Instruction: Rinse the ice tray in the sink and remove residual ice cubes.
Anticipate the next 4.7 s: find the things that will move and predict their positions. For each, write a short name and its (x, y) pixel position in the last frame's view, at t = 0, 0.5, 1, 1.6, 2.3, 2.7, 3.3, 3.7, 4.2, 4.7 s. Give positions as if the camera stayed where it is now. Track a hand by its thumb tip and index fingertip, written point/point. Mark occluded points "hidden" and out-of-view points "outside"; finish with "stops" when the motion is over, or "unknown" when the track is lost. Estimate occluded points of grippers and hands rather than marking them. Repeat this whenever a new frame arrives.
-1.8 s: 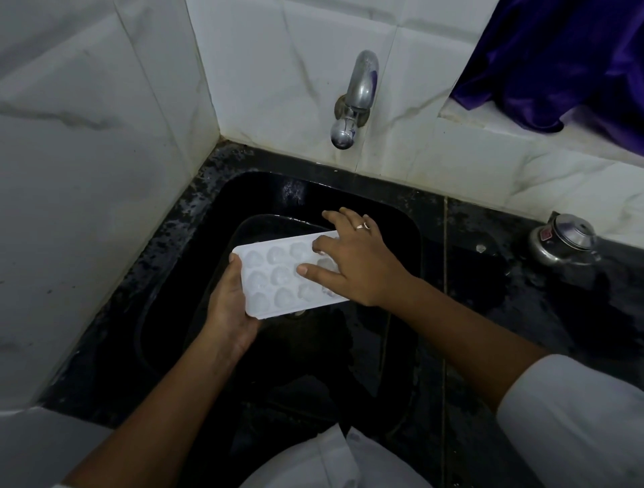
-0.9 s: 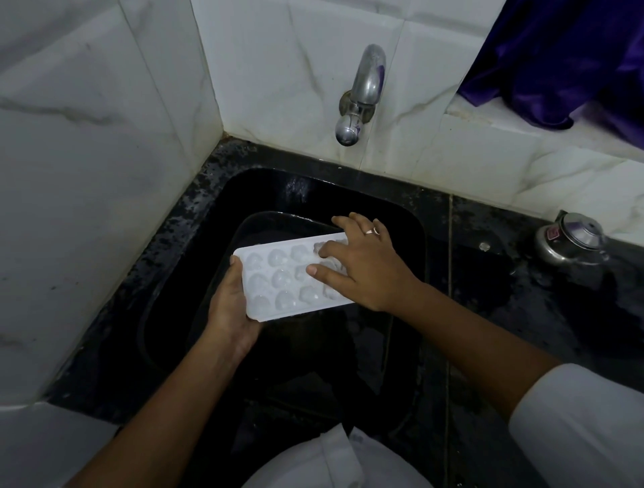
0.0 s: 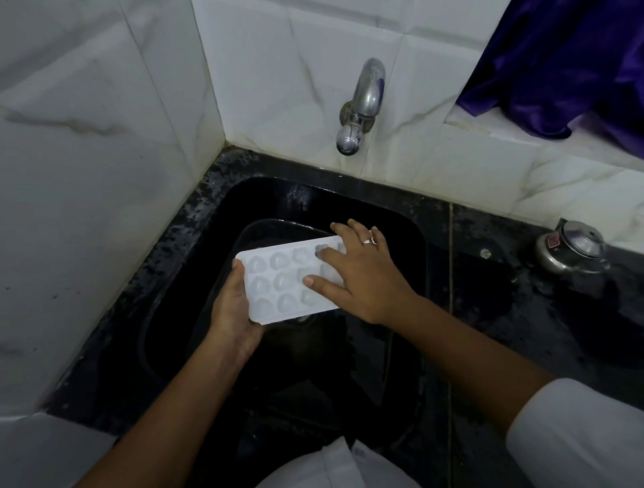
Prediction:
white plastic ice tray: (311, 277) (312, 277) (294, 270) (291, 275) (301, 280) (307, 278) (314, 273) (316, 268) (317, 272) (315, 274)
left hand: (238, 257)/(274, 264) (235, 256)/(273, 265) (223, 236)/(263, 252) (218, 238)/(256, 255) (230, 244)/(268, 257) (236, 241)/(272, 254) (245, 236)/(281, 251) (246, 232)/(281, 248) (249, 235)/(284, 250) (247, 238)/(282, 252)
right hand: (311, 275)/(319, 257) (306, 265)/(317, 258) (293, 263)/(305, 250) (282, 267)/(299, 254) (269, 264)/(287, 258) (264, 261)/(289, 257) (276, 255)/(298, 251) (273, 262)/(300, 248) (285, 254)/(305, 250) (280, 267)/(301, 253)

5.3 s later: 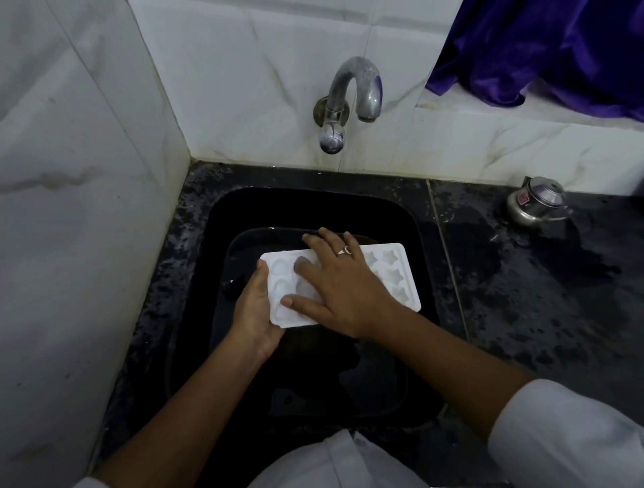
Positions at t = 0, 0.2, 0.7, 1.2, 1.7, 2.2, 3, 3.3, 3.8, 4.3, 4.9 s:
white plastic ice tray: (339, 284) (342, 282) (341, 284) (341, 287) (343, 291) (342, 288) (339, 283) (345, 287) (346, 289) (341, 286) (351, 291)
right hand: (288, 292)/(300, 273) (286, 292)/(303, 276) (292, 284)/(302, 270) (294, 280)/(302, 270) (293, 285)/(304, 275) (297, 293)/(306, 274) (295, 294)/(305, 272) (288, 295)/(308, 278) (296, 280)/(308, 273) (300, 284)/(306, 269) (285, 277)/(292, 271)

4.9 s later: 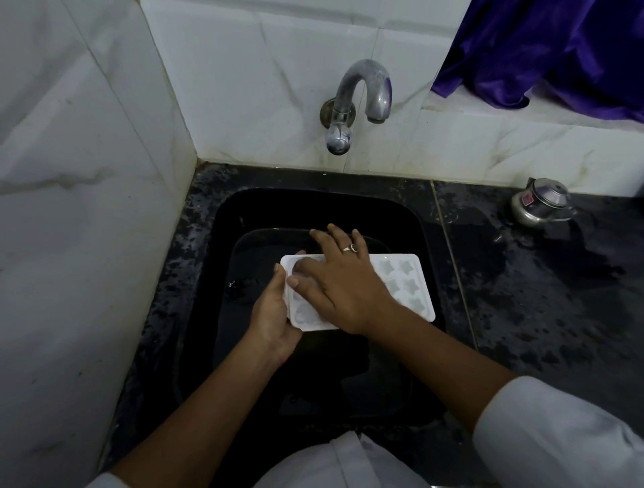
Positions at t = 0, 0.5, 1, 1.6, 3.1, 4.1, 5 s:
white plastic ice tray: (357, 291) (354, 286) (350, 284) (355, 287) (374, 278) (364, 283) (363, 282)
left hand: (280, 264)/(315, 270) (274, 263)/(313, 268) (272, 263)/(309, 267) (277, 265)/(311, 269) (294, 273)/(327, 276) (285, 287)/(315, 286) (286, 286)/(319, 285)
right hand: (294, 277)/(299, 271) (299, 278)/(294, 270) (296, 292)/(291, 274) (299, 288)/(296, 277) (339, 317)/(326, 306) (332, 327)/(319, 317) (330, 327)/(317, 315)

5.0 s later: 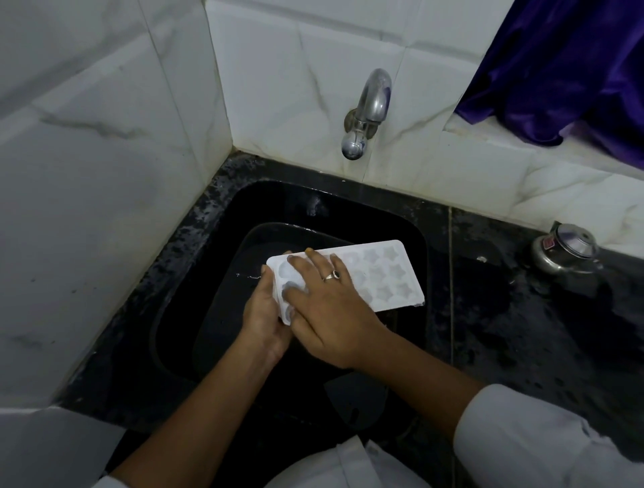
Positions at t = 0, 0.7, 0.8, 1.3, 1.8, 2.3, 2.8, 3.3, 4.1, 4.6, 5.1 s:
white plastic ice tray: (345, 282) (336, 282) (340, 283) (338, 284) (330, 277) (334, 280) (335, 281) (330, 280) (333, 281) (332, 285) (327, 278)
left hand: (270, 267)/(303, 276) (257, 263)/(291, 268) (259, 265)/(292, 269) (260, 267)/(294, 270) (252, 262)/(288, 263) (254, 264)/(288, 266) (255, 264)/(289, 268) (253, 265)/(289, 270) (256, 266)/(291, 271) (253, 268)/(289, 273) (247, 264)/(284, 268)
right hand: (294, 310)/(290, 300) (320, 298)/(306, 291) (313, 298)/(305, 295) (311, 298)/(304, 295) (316, 299)/(302, 288) (309, 294)/(300, 293) (310, 296)/(303, 292) (305, 301)/(298, 295) (308, 299)/(300, 295) (307, 300)/(299, 296) (312, 303)/(299, 292)

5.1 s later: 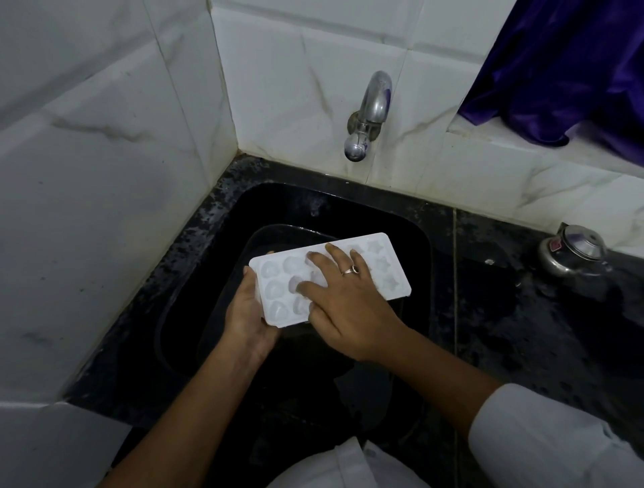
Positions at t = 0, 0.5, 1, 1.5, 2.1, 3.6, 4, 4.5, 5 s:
white plastic ice tray: (329, 279) (334, 281) (330, 283) (321, 272) (312, 262) stops
left hand: (250, 265)/(287, 269) (253, 268)/(289, 270) (251, 268)/(286, 273) (240, 255)/(283, 261) (235, 234)/(275, 244) (242, 236)/(279, 243) stops
right hand: (313, 304)/(301, 293) (307, 297)/(301, 295) (302, 309)/(298, 297) (290, 292)/(285, 281) (291, 273)/(295, 266) (294, 272)/(298, 270) (296, 279)/(297, 266) (295, 270)/(299, 267) (306, 274)/(303, 264)

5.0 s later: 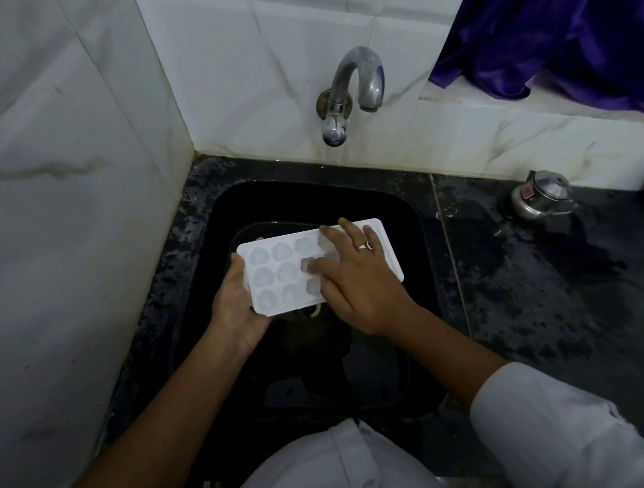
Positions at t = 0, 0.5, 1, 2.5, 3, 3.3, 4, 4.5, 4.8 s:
left hand: (237, 253)/(279, 248) (238, 253)/(279, 251) (236, 254)/(275, 249) (236, 252)/(273, 246) (230, 252)/(268, 245) (229, 253)/(264, 244) (229, 255)/(266, 248) stops
right hand: (323, 279)/(312, 267) (316, 287)/(308, 272) (332, 280)/(327, 271) (335, 267)/(327, 264) (334, 281)/(326, 267) (332, 282)/(324, 268) (338, 277)/(326, 264) (327, 280)/(324, 271) (328, 280)/(326, 273)

